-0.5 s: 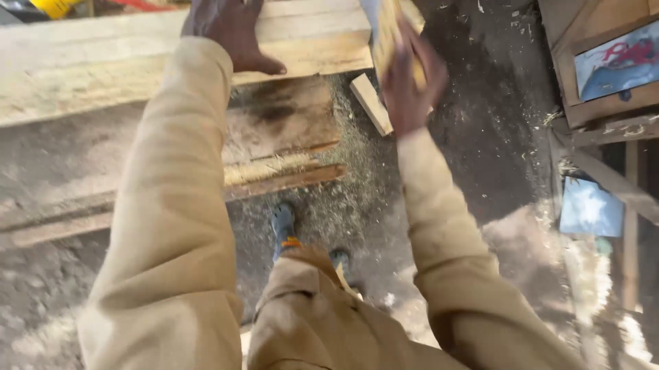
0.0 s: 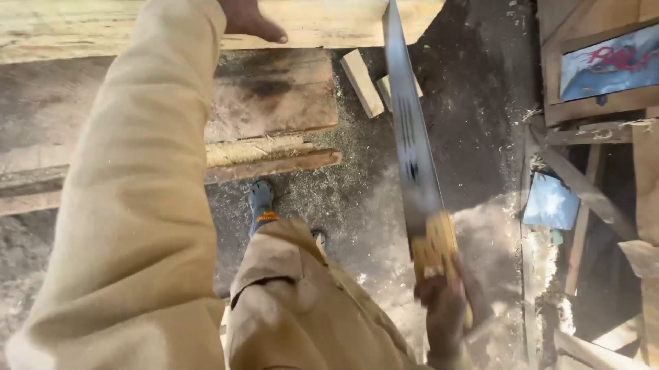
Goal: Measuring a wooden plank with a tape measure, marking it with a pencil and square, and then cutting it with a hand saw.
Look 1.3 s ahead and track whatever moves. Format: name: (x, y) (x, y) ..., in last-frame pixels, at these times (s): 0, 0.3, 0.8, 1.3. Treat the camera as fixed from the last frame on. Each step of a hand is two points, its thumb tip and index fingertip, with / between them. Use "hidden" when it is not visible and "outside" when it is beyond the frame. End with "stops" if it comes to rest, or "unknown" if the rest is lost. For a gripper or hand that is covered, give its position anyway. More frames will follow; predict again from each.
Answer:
hand saw with wooden handle: (417, 164) (405, 15) (383, 6) outside
long pale wooden plank: (174, 36) (176, 42) (109, 84) (156, 41)
right hand: (455, 268)/(449, 249) (429, 33)/(417, 0) (431, 60)/(428, 29) (430, 10)/outside

